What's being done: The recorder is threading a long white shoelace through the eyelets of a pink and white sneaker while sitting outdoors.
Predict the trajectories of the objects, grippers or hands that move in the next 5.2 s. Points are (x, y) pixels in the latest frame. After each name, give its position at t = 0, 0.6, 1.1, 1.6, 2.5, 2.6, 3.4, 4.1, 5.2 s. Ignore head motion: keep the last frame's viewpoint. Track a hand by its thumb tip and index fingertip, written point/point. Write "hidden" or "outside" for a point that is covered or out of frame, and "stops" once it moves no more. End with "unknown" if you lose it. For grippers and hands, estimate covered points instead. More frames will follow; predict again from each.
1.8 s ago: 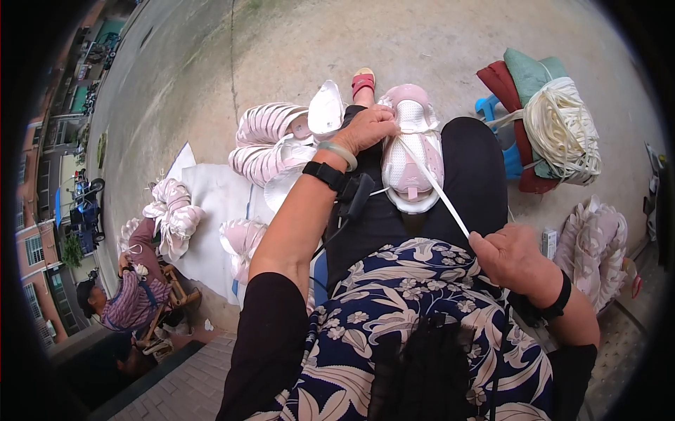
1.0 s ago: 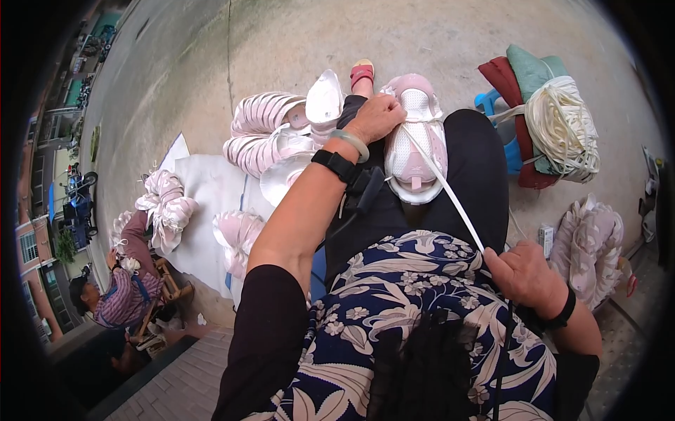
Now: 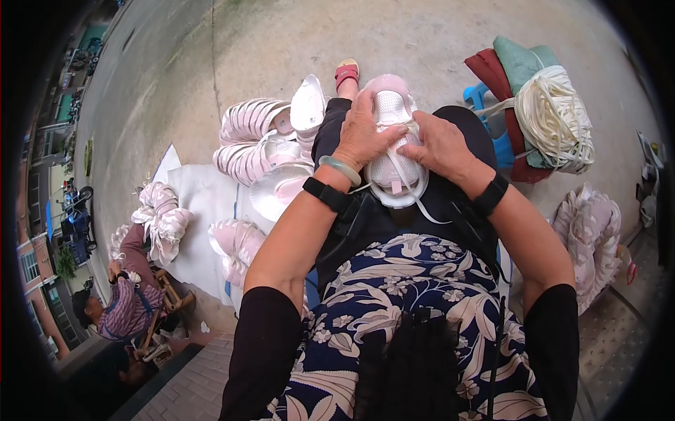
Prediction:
pink and white sneaker: (394, 141) (399, 141) (402, 136) (407, 137) (402, 137) stops
long white shoelace: (400, 168) (405, 170) (416, 174) (407, 143) (382, 140) (382, 141) (404, 121) (403, 129) (399, 128)
left hand: (402, 130)/(376, 91) (405, 133)/(387, 93) (408, 123)/(404, 122) (389, 163)/(379, 166) (337, 161)/(335, 156) (345, 158)/(343, 152) (395, 133)/(391, 126) (403, 144)/(394, 142) (393, 143)/(389, 142)
right hand: (403, 148)/(418, 129) (419, 137)/(421, 131) (421, 128)/(415, 128) (426, 137)/(426, 113) (413, 111)/(411, 105) (413, 111)/(412, 107) (414, 96)/(418, 110) (401, 117)/(410, 117) (404, 113)/(417, 114)

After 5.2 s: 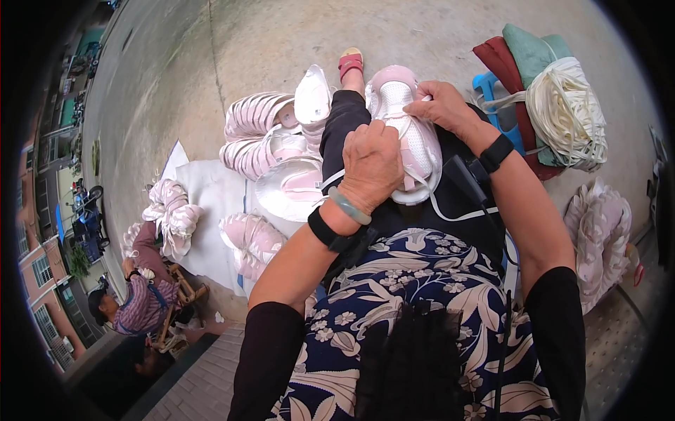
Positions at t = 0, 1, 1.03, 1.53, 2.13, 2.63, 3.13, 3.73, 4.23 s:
pink and white sneaker: (404, 135) (407, 159) stops
long white shoelace: (402, 126) (396, 175) (397, 175) (326, 401) (410, 373) (408, 173) (400, 169) (443, 180) (453, 238)
left hand: (395, 144)/(391, 144) (358, 285)/(373, 261) (358, 302)/(379, 280) outside (116, 352)/(109, 335) (395, 167)/(406, 130) (400, 172)/(391, 126) (433, 210)/(439, 164) (436, 279)/(425, 275)
right hand: (408, 109)/(421, 110) (443, 216)/(445, 190) (445, 223)/(444, 195) unknown

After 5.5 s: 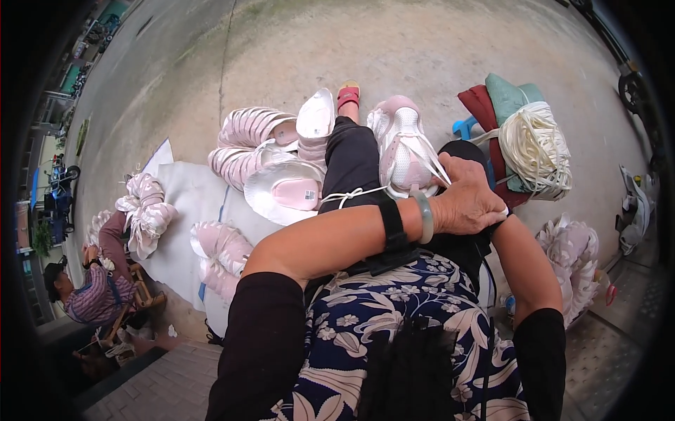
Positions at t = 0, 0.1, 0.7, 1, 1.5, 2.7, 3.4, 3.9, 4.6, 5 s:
long white shoelace: (427, 161) (425, 161) (426, 158) (427, 160) (424, 161) (432, 172) (409, 153) (407, 129) (398, 138) (389, 141)
left hand: (498, 217)/(489, 212) (494, 221)/(487, 216) (498, 215)/(492, 209) (492, 226)/(492, 215) (457, 259)/(455, 250) (477, 265)/(478, 259) (446, 257)/(441, 251) (258, 167)/(262, 161) (372, 155)/(378, 139) (363, 155)/(365, 149)
right hand: (437, 179)/(445, 170) (435, 180)/(441, 172) (416, 177)/(415, 160) (417, 163)/(413, 153) (470, 191)/(469, 193) (411, 153)/(414, 141) (464, 86)/(453, 87) (574, 142)/(569, 141) (427, 156)/(420, 147) (418, 145)/(413, 138)

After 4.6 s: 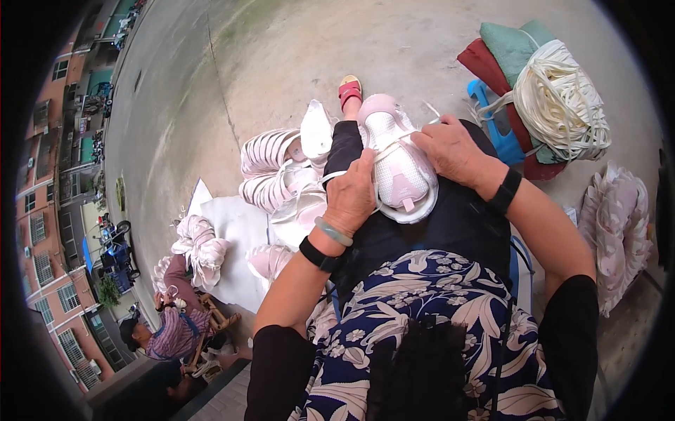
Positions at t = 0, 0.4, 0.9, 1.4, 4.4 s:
long white shoelace: (393, 144) (386, 148) (378, 159) (388, 150) (387, 143)
left hand: (369, 173)/(370, 154) (361, 175)/(360, 169) (348, 188)/(345, 193) (343, 194)/(339, 198) (238, 206)/(242, 210)
right hand: (433, 153)/(422, 146) (422, 140)/(415, 133) (408, 136)/(405, 132) (436, 132)/(439, 126) unknown

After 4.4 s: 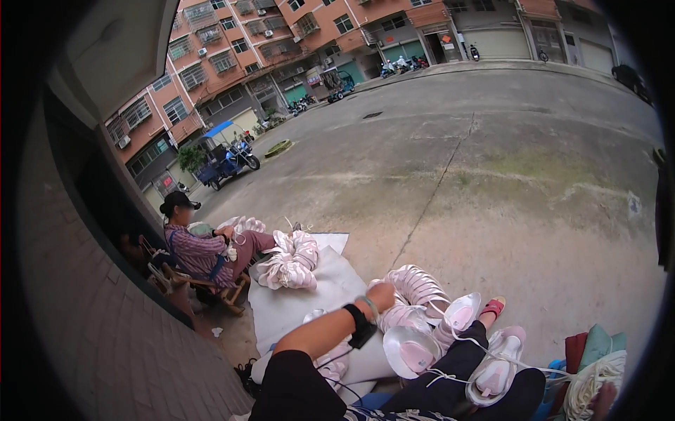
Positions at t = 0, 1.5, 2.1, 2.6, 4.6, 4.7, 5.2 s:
left hand: (392, 297)/(388, 300) (487, 356)/(482, 361) (484, 356)/(480, 361) (488, 353)/(483, 357) (497, 363)/(494, 355) (496, 369)/(496, 355) (488, 362)/(485, 360)

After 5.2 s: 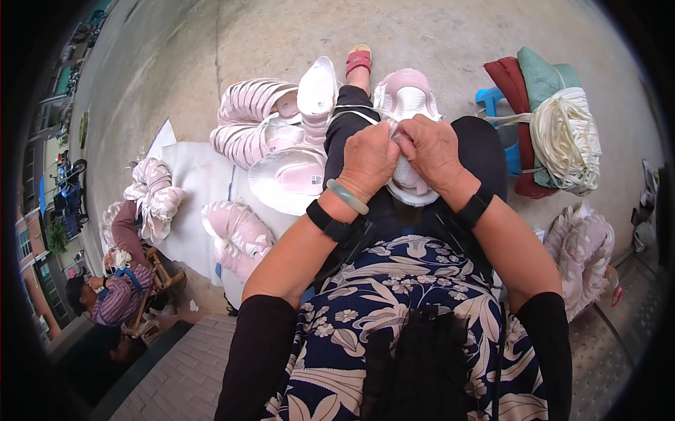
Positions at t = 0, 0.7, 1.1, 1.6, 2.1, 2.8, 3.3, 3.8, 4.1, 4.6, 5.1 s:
long white shoelace: (394, 125) (387, 124) (420, 148) (438, 148) (421, 141) (420, 128) (428, 148) (430, 126) (429, 128) (428, 131) (407, 136)
left hand: (392, 138)/(387, 137) (385, 134)/(390, 124) (384, 137)/(389, 126) (392, 141)/(384, 126) (387, 126)/(381, 128) (389, 94)/(392, 125) (380, 101)/(382, 121) (410, 125)/(409, 122) (417, 125)/(416, 122) (423, 136)/(418, 130) (355, 158)/(355, 153)
right hand: (402, 136)/(404, 133) (392, 132)/(394, 131) (477, 177)/(479, 179) (518, 214)/(523, 212) (452, 164)/(452, 154) (444, 150)/(449, 148) (467, 184)/(470, 176) (443, 143)/(452, 131) (422, 152)/(434, 124) (435, 148)/(431, 136) (439, 155)/(439, 122)

